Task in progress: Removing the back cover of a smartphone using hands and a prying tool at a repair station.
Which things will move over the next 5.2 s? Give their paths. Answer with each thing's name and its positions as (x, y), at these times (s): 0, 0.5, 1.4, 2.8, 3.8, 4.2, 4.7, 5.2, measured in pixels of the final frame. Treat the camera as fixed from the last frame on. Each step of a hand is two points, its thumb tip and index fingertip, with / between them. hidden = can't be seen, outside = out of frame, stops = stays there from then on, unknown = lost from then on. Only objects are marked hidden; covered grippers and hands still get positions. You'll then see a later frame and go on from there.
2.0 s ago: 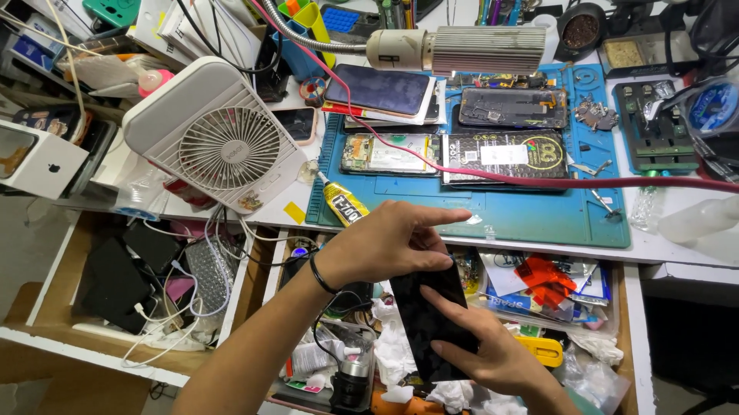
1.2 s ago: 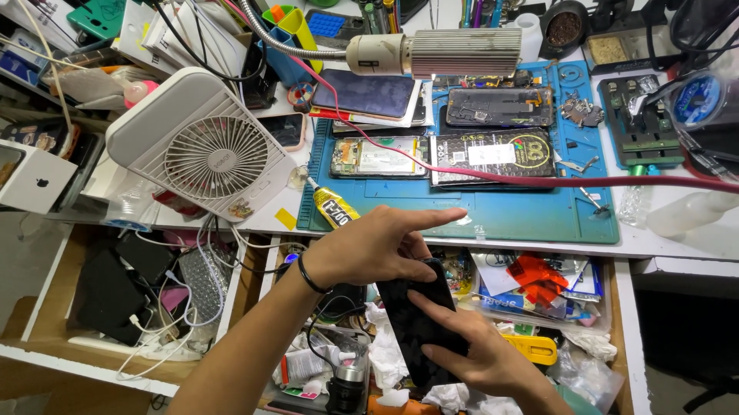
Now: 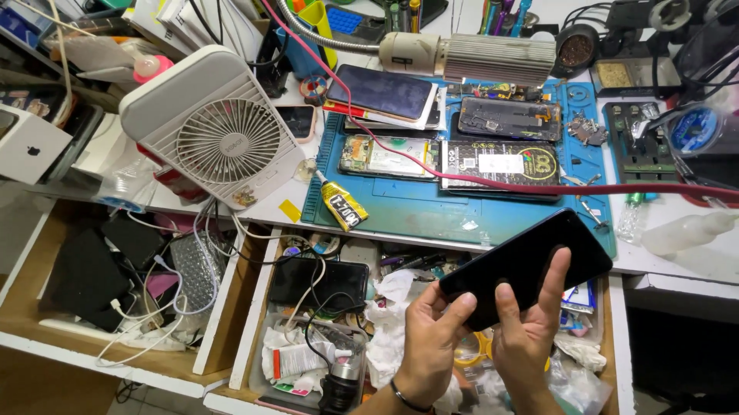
black smartphone with blue frame: (525, 269) (402, 285) (511, 295) (469, 312) (468, 329) (468, 327) (471, 319) (470, 311)
left hand: (472, 296)/(468, 280) (391, 261)/(399, 242) (470, 274)/(484, 258) (447, 266)/(459, 256) (444, 290)/(437, 273) (443, 280)/(469, 261) (448, 272)/(443, 239) (458, 253)/(463, 256)
right hand: (504, 290)/(565, 250) (550, 298)/(509, 299) (503, 304)/(509, 279) (480, 310)/(484, 270) (464, 318)/(455, 292) (465, 317)/(458, 289) (470, 310)/(465, 282) (468, 305)/(461, 283)

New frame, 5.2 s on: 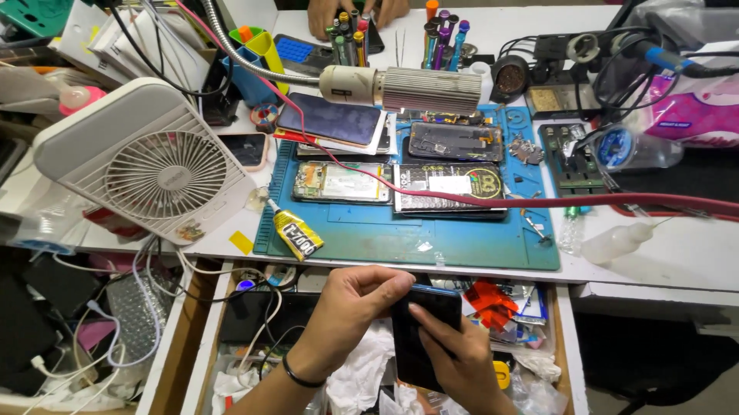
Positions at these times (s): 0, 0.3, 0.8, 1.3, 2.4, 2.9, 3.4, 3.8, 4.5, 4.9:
left hand: (408, 281)/(414, 283) (407, 274)/(419, 271) (404, 281)/(407, 283) (389, 281)/(409, 266) (388, 283)/(388, 289) (380, 289)/(395, 266) (388, 302)/(403, 283) (390, 303)/(393, 290) (396, 287)/(402, 286) (397, 287)/(405, 289)
right hand: (425, 331)/(416, 310) (424, 324)/(417, 302) (420, 329)/(411, 307) (423, 324)/(414, 299) (418, 329)/(406, 305) (429, 320)/(421, 290) (423, 330)/(413, 303) (421, 331)/(413, 303) (425, 331)/(415, 310) (421, 333)/(410, 311)

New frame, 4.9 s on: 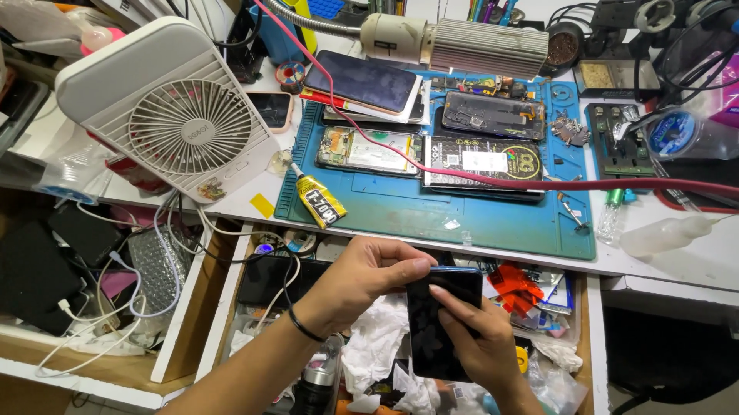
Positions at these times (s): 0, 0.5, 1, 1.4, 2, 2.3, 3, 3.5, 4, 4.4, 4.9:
black smartphone with blue frame: (445, 324) (440, 326) (437, 329) (451, 326) (445, 333) (441, 333) (441, 332) (438, 330) (452, 316) stops
left hand: (427, 264)/(434, 267) (456, 267)/(468, 264) (473, 276)/(450, 271) (418, 239)/(445, 220) (421, 296)/(434, 277) (413, 293)/(407, 277) (409, 292)/(427, 277) (409, 290)/(403, 276) (443, 259)/(447, 257) (421, 252)/(439, 247) (431, 251)/(452, 244)
right hand: (444, 313)/(436, 290) (440, 317)/(427, 293) (434, 317)/(418, 294) (452, 314)/(444, 289) (448, 321)/(438, 296) (441, 318)/(431, 292) (439, 323)/(430, 298) (436, 319)/(427, 294) (449, 305)/(444, 284) (461, 300)/(460, 274) (464, 304)/(463, 279)

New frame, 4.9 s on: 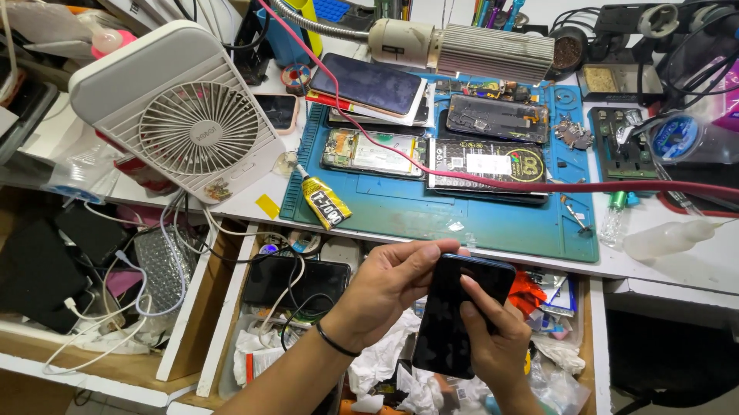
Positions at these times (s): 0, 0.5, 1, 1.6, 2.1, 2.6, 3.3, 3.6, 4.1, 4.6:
black smartphone with blue frame: (461, 316) (458, 321) (462, 327) (463, 334) (450, 330) (440, 336) (441, 330) (442, 331) (438, 329) (433, 337)
left hand: (435, 253)/(455, 245) (451, 257)/(452, 256) (440, 271)/(457, 252) (439, 242)/(445, 256) (423, 296)/(421, 274) (407, 310)/(409, 296) (410, 306)/(416, 297) (408, 304)/(418, 298) (410, 303)/(424, 296) (397, 291)/(404, 280)
right hand: (467, 305)/(466, 280) (461, 310)/(461, 288) (472, 309)/(471, 281) (469, 307)/(463, 276) (455, 321)/(456, 299) (438, 339)/(433, 328) (439, 337)/(432, 320) (434, 336)/(428, 318) stops

